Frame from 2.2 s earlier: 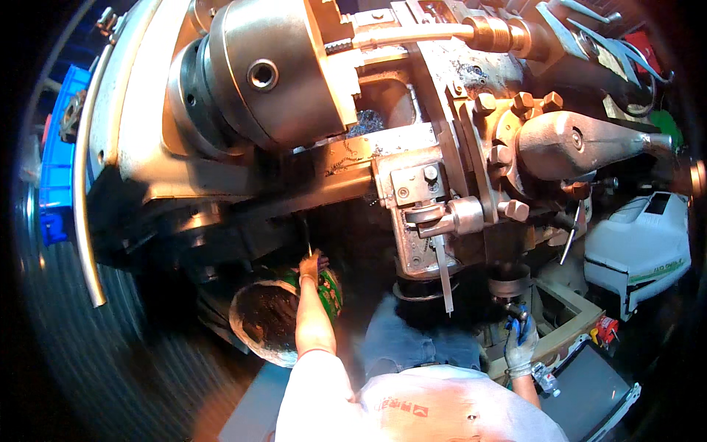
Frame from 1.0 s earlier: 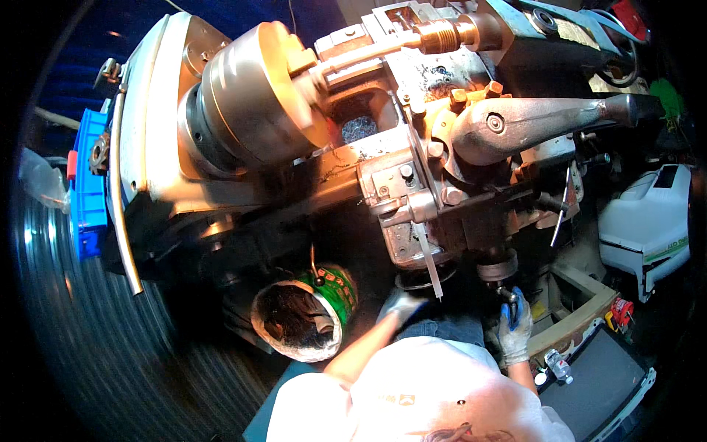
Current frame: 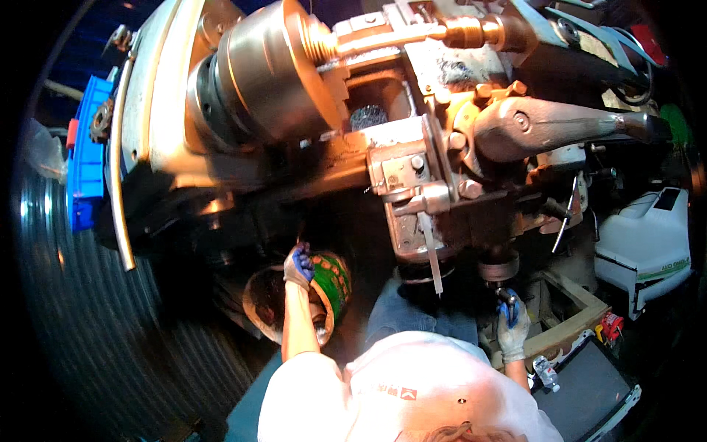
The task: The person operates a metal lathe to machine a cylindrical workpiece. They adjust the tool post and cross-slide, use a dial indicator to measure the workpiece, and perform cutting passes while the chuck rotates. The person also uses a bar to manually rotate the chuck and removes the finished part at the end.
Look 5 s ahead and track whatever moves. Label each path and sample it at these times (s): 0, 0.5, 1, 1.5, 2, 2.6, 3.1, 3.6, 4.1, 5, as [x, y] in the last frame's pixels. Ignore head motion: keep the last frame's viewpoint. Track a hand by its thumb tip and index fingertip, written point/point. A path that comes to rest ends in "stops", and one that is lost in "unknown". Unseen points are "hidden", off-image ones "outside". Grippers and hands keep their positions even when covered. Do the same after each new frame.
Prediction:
control lever with black knob: [302, 243] [298, 240] [304, 249] [314, 252] [314, 252] [314, 252] [314, 252] [314, 252] [314, 252] [303, 247]
dark carriage handwheel: [425, 274] [425, 274] [425, 274] [422, 273] [422, 272] [419, 275] [415, 277] stops
silver cross-slide ball crank: [506, 297] [504, 296] [505, 294] [504, 296] [503, 296] [495, 304] [491, 297] [485, 303] [486, 307] [483, 297]
left hand: [299, 240]/[303, 243] [298, 241]/[301, 242] [299, 250]/[308, 249] [449, 284]/[449, 278] [453, 277]/[459, 273] [455, 283]/[459, 280] [428, 264]/[433, 258] [399, 270]/[406, 265] [414, 282]/[417, 284] [298, 243]/[310, 246]
right hand: [502, 307]/[512, 294] [503, 307]/[512, 293] [503, 307]/[513, 292] [503, 309]/[513, 293] [501, 308]/[509, 293] [484, 312]/[481, 310] [499, 312]/[496, 306] [487, 301]/[489, 297] [476, 328]/[474, 319] [496, 309]/[494, 309]

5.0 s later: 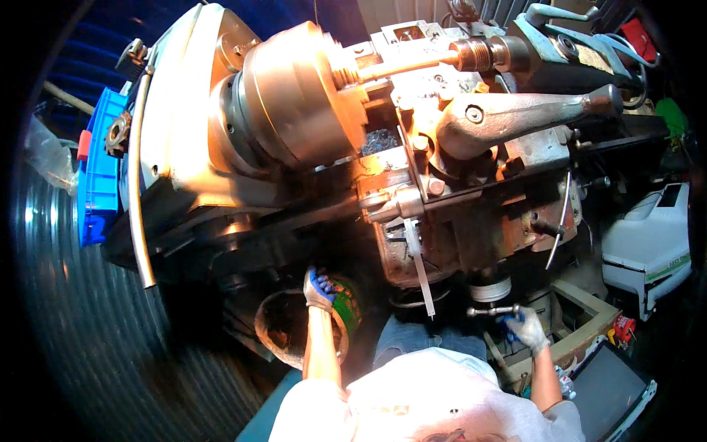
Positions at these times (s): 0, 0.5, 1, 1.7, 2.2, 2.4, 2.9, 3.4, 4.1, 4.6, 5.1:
control lever with black knob: [315, 269] [320, 270] [332, 276] stops
silver cross-slide ball crank: [493, 312] [493, 314] [494, 312] [496, 325] [492, 313] [495, 314] [487, 322] stops
left hand: [309, 265]/[321, 268] [312, 268]/[324, 270] [403, 286]/[411, 277] [404, 292]/[408, 286] [434, 306]/[443, 307] [445, 298]/[457, 291] [406, 315]/[405, 310] [400, 300]/[407, 293] [404, 303]/[412, 296] [401, 304]/[409, 298] [396, 292]/[406, 284]
right hand: [506, 323]/[503, 323] [494, 310]/[497, 306] [462, 323]/[469, 322] [487, 343]/[486, 331] [461, 324]/[470, 320] [463, 322]/[472, 319] [470, 343]/[472, 340] [496, 316]/[505, 295] [482, 320]/[483, 309] [479, 318]/[490, 306] [478, 316]/[488, 305]

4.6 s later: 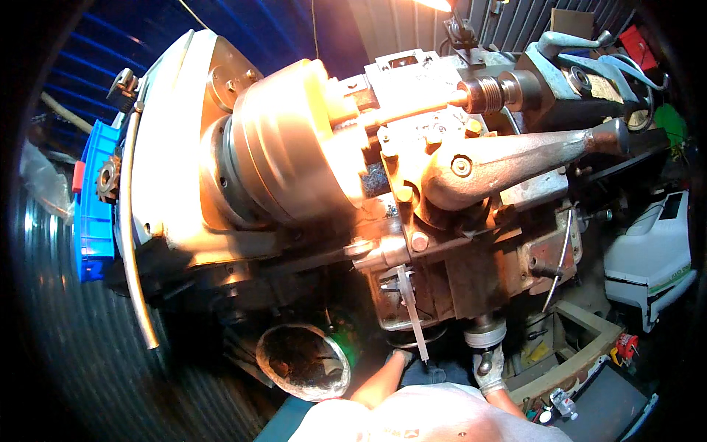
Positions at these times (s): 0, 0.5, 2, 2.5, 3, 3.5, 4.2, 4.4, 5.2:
left hand: [398, 337]/[406, 330] [392, 326]/[402, 318] [390, 324]/[403, 318] [389, 327]/[400, 319] [385, 329]/[395, 322] [386, 326]/[394, 318] [388, 325]/[394, 320] [391, 325]/[396, 321] [406, 342]/[397, 325]
right hand: [474, 353]/[486, 340] [473, 352]/[484, 341] [477, 345]/[460, 349] [479, 354]/[467, 356] [475, 356]/[465, 361] [475, 356]/[463, 363] [475, 355]/[467, 361] [475, 356]/[468, 365] [462, 355]/[459, 347]

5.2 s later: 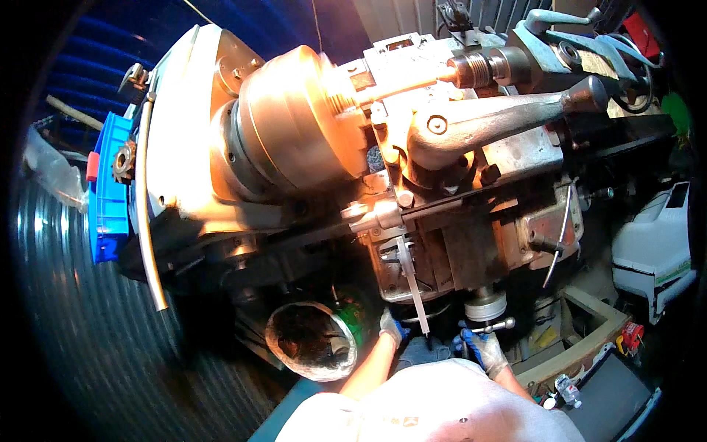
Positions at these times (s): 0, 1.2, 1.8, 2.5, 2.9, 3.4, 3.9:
left hand: [413, 321]/[404, 304] [411, 312]/[415, 309] [413, 313]/[418, 308] [401, 305]/[410, 299] [403, 302]/[413, 298] [404, 300]/[415, 300] [419, 322]/[420, 305]
right hand: [466, 332]/[462, 324] [468, 347]/[471, 355] [459, 336]/[468, 340] [460, 333]/[469, 336] [455, 341]/[464, 342] [503, 343]/[506, 335] [481, 332]/[486, 325]

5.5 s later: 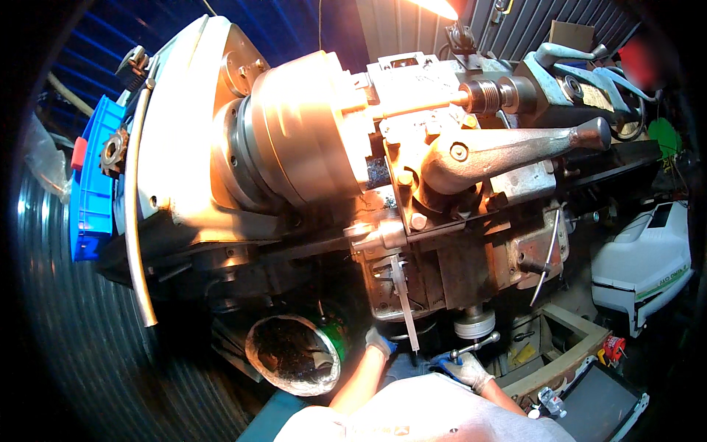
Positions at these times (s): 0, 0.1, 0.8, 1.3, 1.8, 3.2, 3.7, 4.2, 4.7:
left hand: [395, 320]/[400, 311] [401, 323]/[405, 312] [395, 327]/[402, 317] [405, 332]/[408, 319] [400, 328]/[399, 316] [399, 337]/[400, 338] [411, 326]/[413, 326] [415, 328]/[417, 327] [403, 332]/[404, 328]
right hand: [442, 365]/[437, 362] [442, 364]/[438, 362] [442, 365]/[438, 363] [444, 366]/[439, 365] [486, 342]/[491, 343] [475, 344]/[484, 339] [478, 342]/[487, 338] [478, 344]/[488, 337] [477, 342]/[480, 338]

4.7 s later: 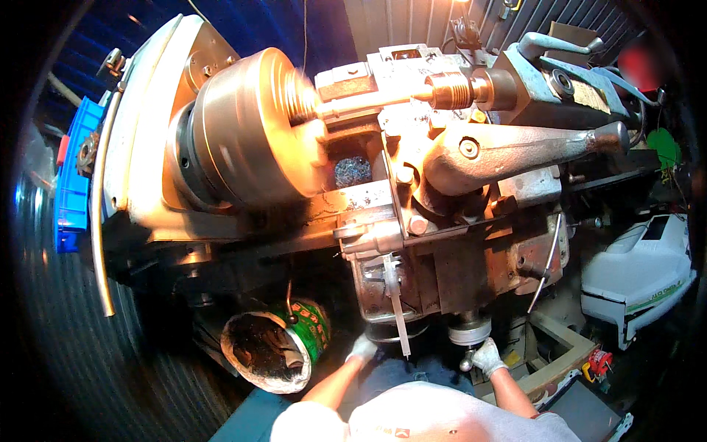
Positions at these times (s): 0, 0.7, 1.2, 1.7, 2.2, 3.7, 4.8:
left hand: [389, 337]/[390, 333] [426, 336]/[426, 332] [404, 344]/[402, 339] [417, 343]/[413, 345] [402, 347]/[402, 349] [400, 347]/[401, 342] [397, 344]/[362, 327]
right hand: [467, 350]/[470, 345] [462, 354]/[474, 340] [460, 350]/[465, 342] [435, 357]/[444, 353] [468, 371]/[468, 369] [481, 350]/[482, 344] [455, 351]/[462, 341]

